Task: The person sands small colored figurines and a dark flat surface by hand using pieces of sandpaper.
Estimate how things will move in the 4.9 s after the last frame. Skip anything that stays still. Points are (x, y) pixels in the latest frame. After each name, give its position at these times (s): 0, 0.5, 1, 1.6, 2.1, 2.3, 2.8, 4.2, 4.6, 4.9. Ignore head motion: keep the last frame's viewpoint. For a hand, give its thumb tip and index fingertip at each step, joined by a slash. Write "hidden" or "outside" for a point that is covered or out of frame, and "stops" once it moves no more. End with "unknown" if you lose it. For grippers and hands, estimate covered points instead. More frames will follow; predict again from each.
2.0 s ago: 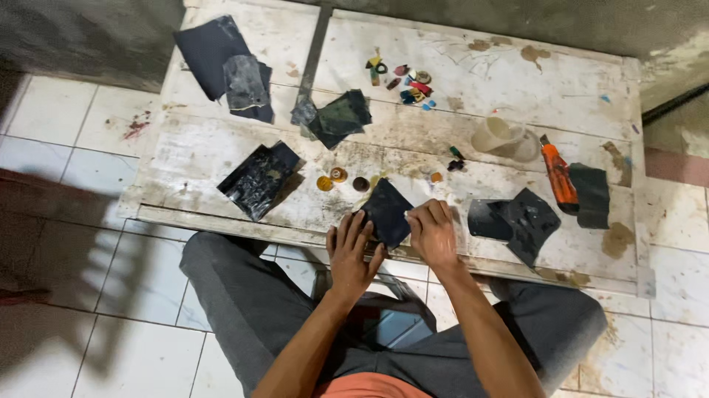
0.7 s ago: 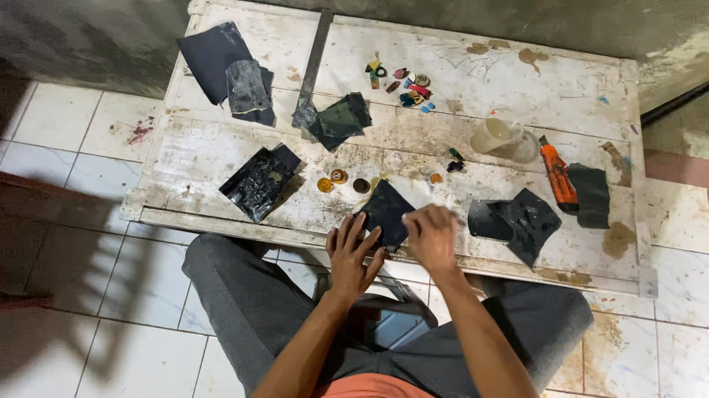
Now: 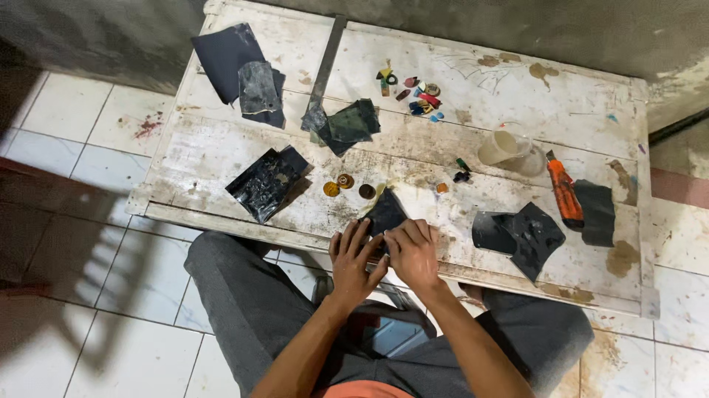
small blue piece: hidden hidden hidden (406, 224) (427, 219) (434, 222) (414, 227) (411, 230) (409, 228) (407, 225)
right hand: (383, 237)/(387, 241) (391, 241)/(394, 245) (407, 227)/(409, 230) (412, 226)/(407, 228) (432, 225)/(429, 206) (440, 229)/(430, 213) (414, 232)/(414, 223) (412, 231)/(412, 226) (409, 224)/(405, 222) (411, 234)/(408, 234)

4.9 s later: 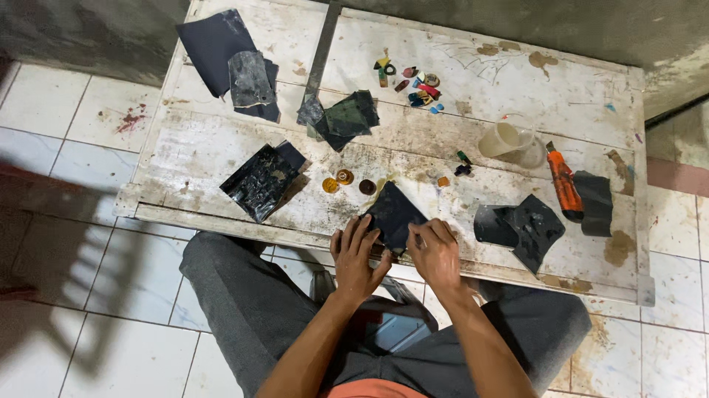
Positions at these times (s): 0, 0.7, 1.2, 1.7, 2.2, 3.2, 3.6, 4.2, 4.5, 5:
right hand: (413, 230)/(410, 231) (411, 221)/(407, 221) (409, 227)/(409, 226) (408, 227)/(410, 229) (410, 218)/(405, 212) (410, 218)/(405, 216) (406, 222)/(402, 219) (403, 220)/(405, 215) (407, 233)/(405, 232) (412, 236)/(409, 234)

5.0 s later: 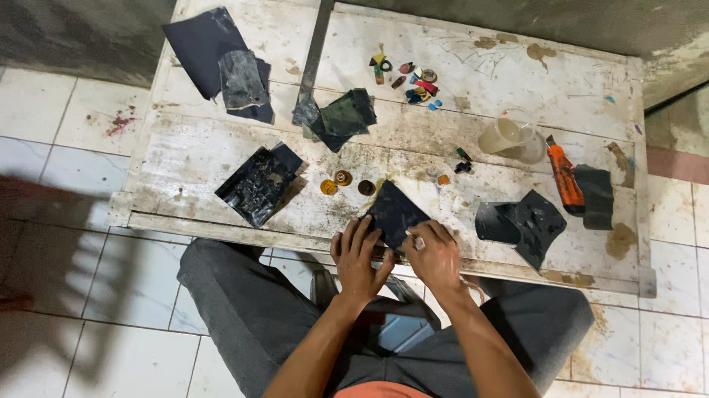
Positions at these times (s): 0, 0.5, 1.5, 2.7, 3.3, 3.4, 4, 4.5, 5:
small blue piece: (409, 233) hidden hidden hidden hidden (412, 229) (412, 218) stops
right hand: (412, 236)/(409, 234) (407, 226)/(406, 224) (406, 217)/(407, 223) (410, 224)/(405, 222) (415, 233)/(413, 231) (413, 230)/(411, 226) (411, 219)/(409, 215) (415, 225)/(412, 221) (411, 223)/(412, 221)

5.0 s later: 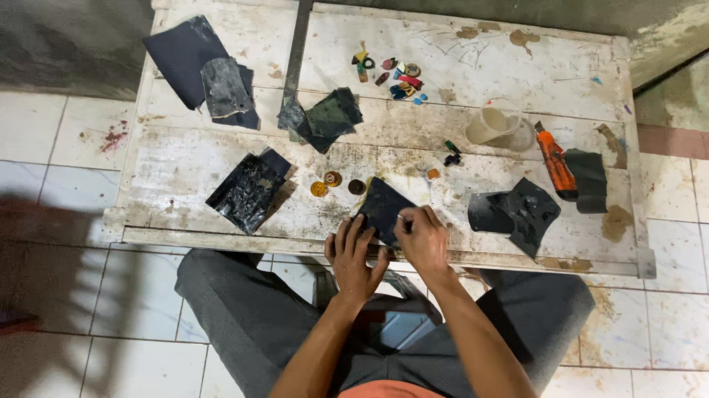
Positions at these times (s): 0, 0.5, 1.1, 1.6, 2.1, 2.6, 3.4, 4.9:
right hand: (404, 219)/(404, 217) (403, 219)/(405, 213) (399, 214)/(399, 207) (398, 214)/(397, 209) (397, 217)/(396, 211) (421, 224)/(416, 210) (404, 219)/(404, 218) (403, 213)/(399, 210)

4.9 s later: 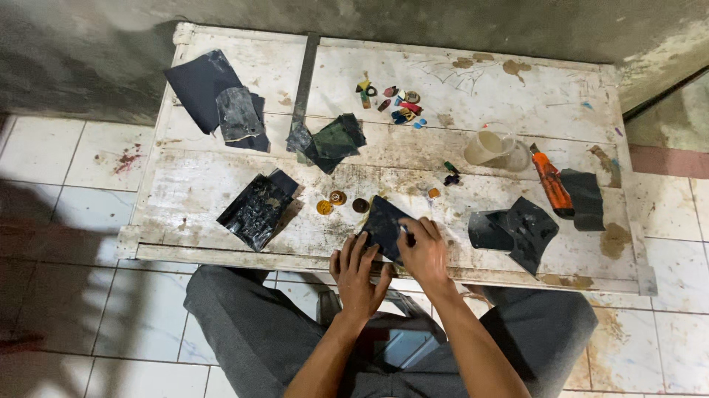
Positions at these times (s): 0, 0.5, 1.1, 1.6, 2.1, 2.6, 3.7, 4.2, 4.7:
small blue piece: hidden hidden hidden (405, 224) (402, 222) (402, 219) hidden (399, 218) (433, 230)
right hand: (404, 230)/(401, 227) (404, 230)/(402, 225) (406, 226)/(404, 225) (406, 228)/(408, 226) (403, 225)/(401, 220) (402, 224)/(400, 218) (402, 223)/(399, 220) (400, 220)/(398, 216) (434, 233)/(428, 224)

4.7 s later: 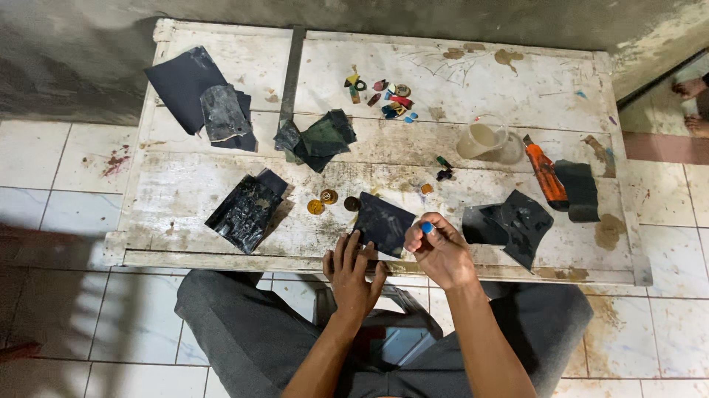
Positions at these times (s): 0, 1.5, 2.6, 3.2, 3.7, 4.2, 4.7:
small blue piece: (427, 228) (490, 132) (367, 203) (351, 203) stops
left hand: (380, 262)/(374, 245) (383, 262)/(377, 245) (383, 264)/(375, 244) (380, 261)/(375, 241) (401, 274)/(395, 252) (399, 271)/(390, 246) (396, 271)/(390, 246)
right hand: (428, 230)/(422, 221) (496, 137)/(500, 128) (368, 210)/(370, 204) (416, 195)/(418, 180) (427, 196)/(430, 188) (395, 225)/(396, 227) (397, 240)/(392, 241)

